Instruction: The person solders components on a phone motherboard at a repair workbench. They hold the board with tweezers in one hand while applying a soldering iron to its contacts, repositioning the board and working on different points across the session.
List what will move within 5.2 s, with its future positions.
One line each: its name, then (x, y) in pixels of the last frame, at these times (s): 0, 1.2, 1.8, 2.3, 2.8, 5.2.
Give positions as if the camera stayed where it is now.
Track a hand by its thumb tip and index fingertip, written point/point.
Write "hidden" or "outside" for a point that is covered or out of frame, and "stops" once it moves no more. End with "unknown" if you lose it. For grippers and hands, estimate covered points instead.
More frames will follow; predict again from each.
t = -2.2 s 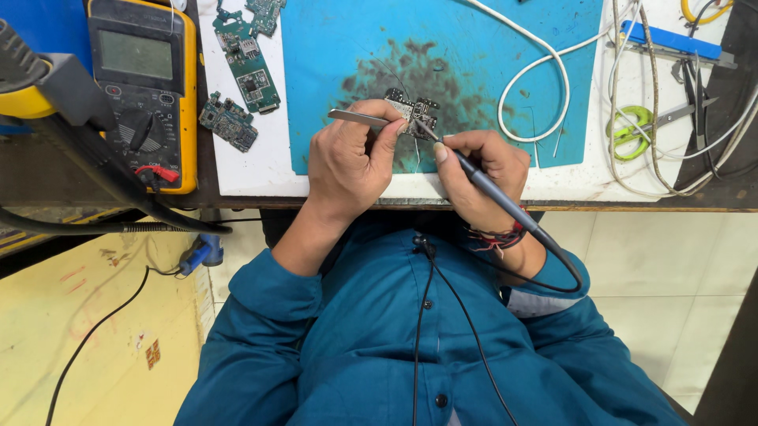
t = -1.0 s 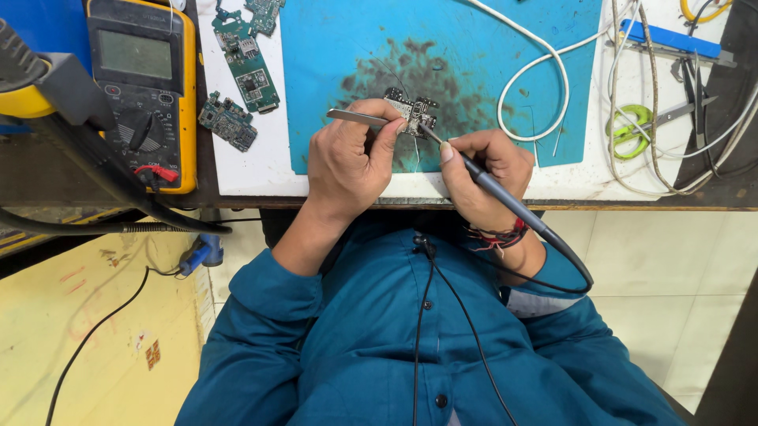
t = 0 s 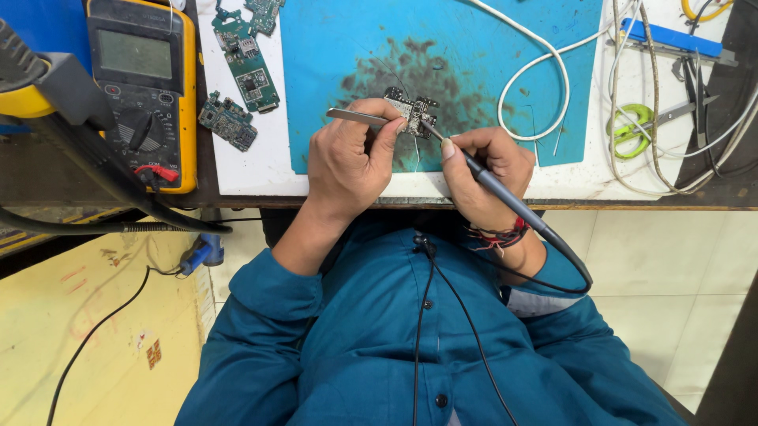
grey soldering iron: (491, 183) (493, 183) (494, 184) (492, 181) (493, 182) (532, 27)
metal tweezers: (367, 118) (367, 118) (368, 119) (367, 118) (368, 119) (286, 122)
left hand: (401, 119)/(393, 117) (402, 120)/(394, 118) (403, 119)/(394, 119) (402, 119)/(394, 117) (402, 119)/(394, 118) (312, 115)/(307, 105)
right hand: (450, 143)/(459, 146) (451, 144)/(459, 147) (451, 143)/(460, 146) (452, 143)/(461, 146) (451, 143)/(460, 146) outside

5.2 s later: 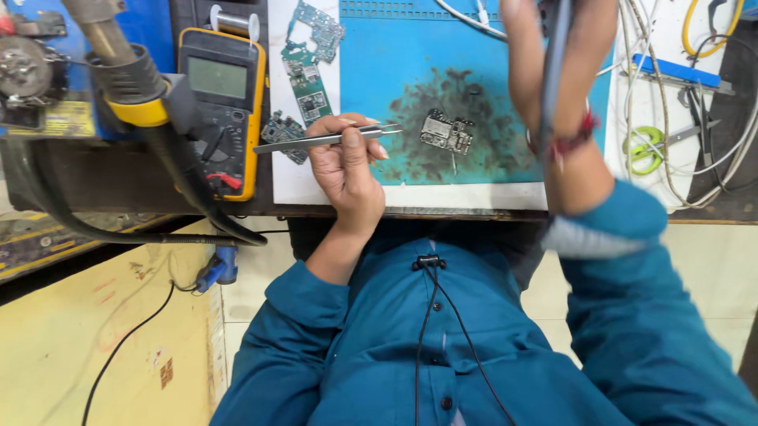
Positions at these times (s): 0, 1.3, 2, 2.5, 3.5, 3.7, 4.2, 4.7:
grey soldering iron: (554, 59) (499, 160) (507, 184) stops
metal tweezers: (328, 140) (357, 121) (379, 126) (388, 126) (385, 125) (385, 124) (390, 124) (392, 124)
small dark phone motherboard with silver shield: (447, 133) (432, 121) stops
left hand: (352, 133)/(348, 124) (406, 119)/(399, 107) (419, 125)/(413, 119) stops
right hand: outside (470, 133)/(487, 107) (466, 147)/(478, 138) (468, 150)/(478, 144) stops

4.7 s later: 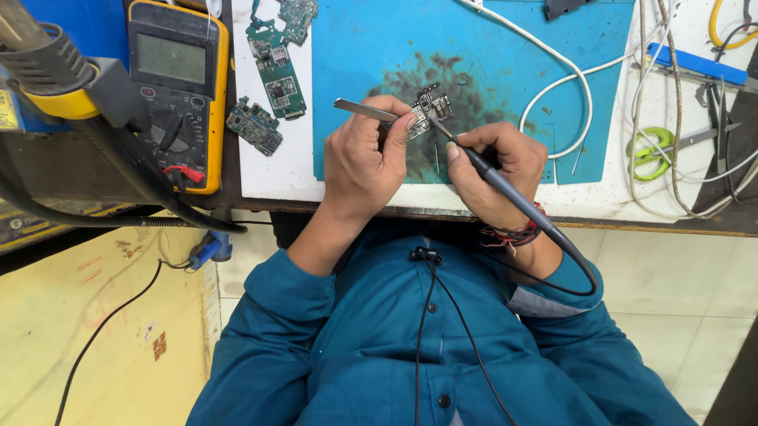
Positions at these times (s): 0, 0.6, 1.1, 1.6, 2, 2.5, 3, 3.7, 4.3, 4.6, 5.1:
grey soldering iron: (500, 183) (498, 180) (498, 181) (499, 183) (496, 184) (483, 186) stops
metal tweezers: (375, 112) (374, 113) (375, 113) (373, 112) (370, 114) (357, 119) (363, 122) stops

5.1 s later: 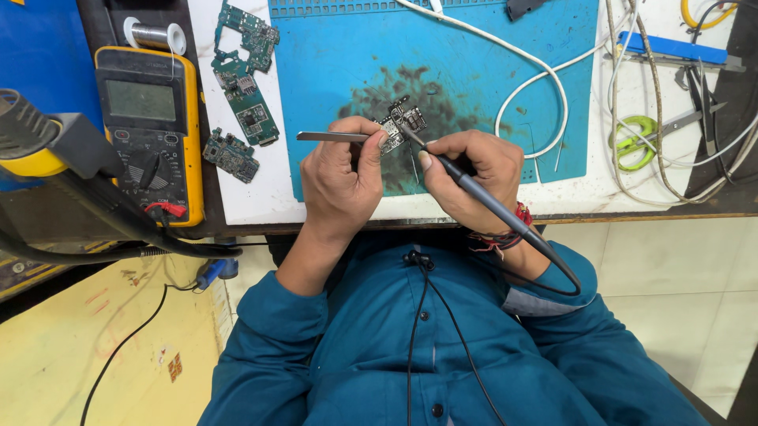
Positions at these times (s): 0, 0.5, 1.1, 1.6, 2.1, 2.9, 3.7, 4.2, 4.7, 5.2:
grey soldering iron: (473, 189) (474, 190) (473, 188) (474, 188) (474, 187) (480, 191) (445, 192) (486, 182) (481, 189) (481, 188)
right hand: (426, 153)/(435, 146) (428, 151)/(437, 146) (427, 150)/(437, 143) (429, 148)/(439, 143) (431, 149)/(440, 143) (433, 152)/(442, 150) (420, 150)/(422, 124) (439, 145)/(448, 135) (431, 157)/(437, 153) (430, 155)/(437, 151)

